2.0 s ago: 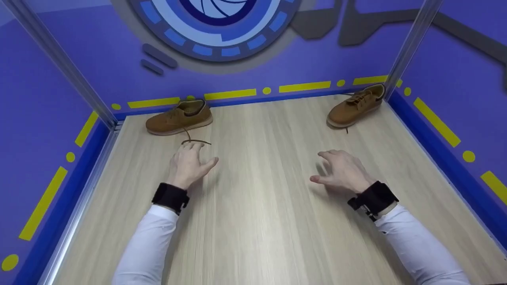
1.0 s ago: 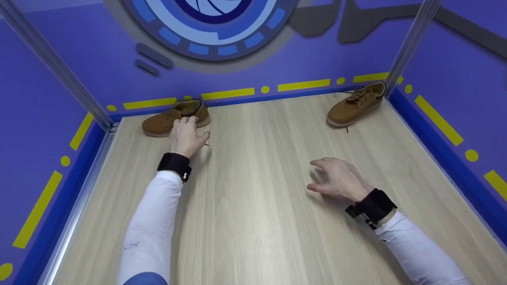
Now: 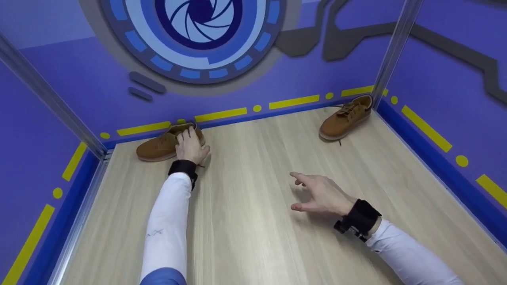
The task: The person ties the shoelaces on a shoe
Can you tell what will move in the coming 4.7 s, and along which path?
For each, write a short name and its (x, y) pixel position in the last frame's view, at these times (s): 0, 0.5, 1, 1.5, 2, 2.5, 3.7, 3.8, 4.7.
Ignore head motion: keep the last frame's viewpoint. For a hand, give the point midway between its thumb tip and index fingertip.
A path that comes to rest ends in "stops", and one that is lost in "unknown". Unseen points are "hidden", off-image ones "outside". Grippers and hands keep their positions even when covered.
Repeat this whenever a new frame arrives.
brown lace-up shoe: (170, 144) (171, 145) (176, 150) (184, 154) (205, 152) (227, 165) (251, 197) (250, 197) (253, 201)
left hand: (203, 139) (202, 142) (206, 157) (211, 163) (229, 166) (247, 189) (268, 231) (270, 232) (242, 196)
right hand: (294, 193) (288, 191) (285, 192) (285, 192) (280, 191) (272, 193) (269, 208) (269, 207) (264, 192)

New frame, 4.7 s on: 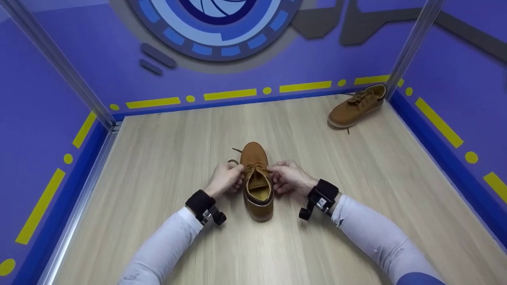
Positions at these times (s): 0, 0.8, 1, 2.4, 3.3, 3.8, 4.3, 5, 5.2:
left hand: (246, 175) (247, 155) (247, 153) (264, 146) (267, 150) (259, 147) stops
right hand: (269, 174) (271, 160) (267, 155) (268, 139) (261, 139) (265, 154) (275, 146) (272, 152) (267, 156)

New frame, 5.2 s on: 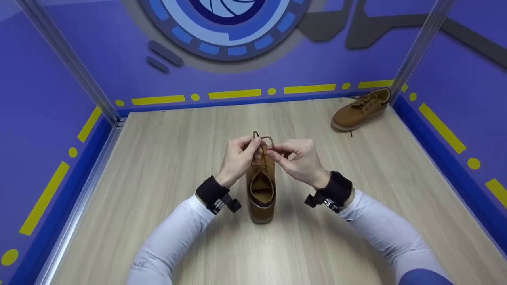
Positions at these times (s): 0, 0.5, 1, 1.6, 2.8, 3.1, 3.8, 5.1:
left hand: (266, 146) (262, 148) (264, 151) (267, 155) (264, 149) (258, 141) (238, 135) (215, 152)
right hand: (271, 155) (268, 166) (270, 167) (274, 175) (273, 147) (283, 132) (299, 128) (309, 150)

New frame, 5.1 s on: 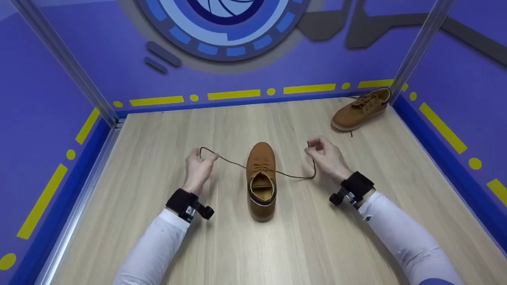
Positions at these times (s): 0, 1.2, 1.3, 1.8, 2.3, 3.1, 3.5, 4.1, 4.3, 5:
left hand: (214, 153) (255, 180) (253, 182) (259, 181) (262, 168) (262, 162) stops
right hand: (309, 151) (281, 179) (281, 180) (282, 182) (282, 182) (282, 182) (282, 182) (284, 160) (283, 153) (269, 131)

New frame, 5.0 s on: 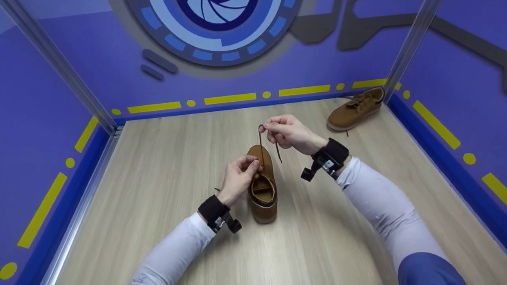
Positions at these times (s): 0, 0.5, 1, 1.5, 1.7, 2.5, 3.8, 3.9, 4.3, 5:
left hand: (262, 166) (264, 165) (262, 166) (264, 166) (264, 167) (258, 170) (263, 180) (265, 182) (300, 207) (262, 164)
right hand: (264, 133) (234, 133) (249, 153) (263, 164) stops

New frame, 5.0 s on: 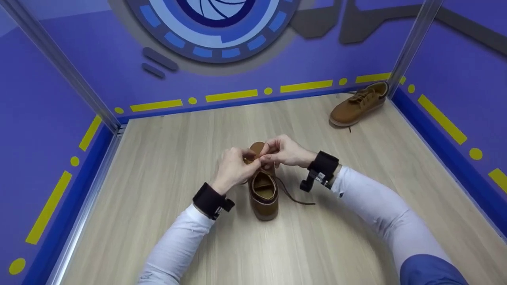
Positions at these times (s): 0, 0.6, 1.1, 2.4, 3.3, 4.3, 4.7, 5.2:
left hand: (262, 161) (266, 164) (263, 163) (264, 164) (263, 161) (248, 171) (247, 174) (255, 178)

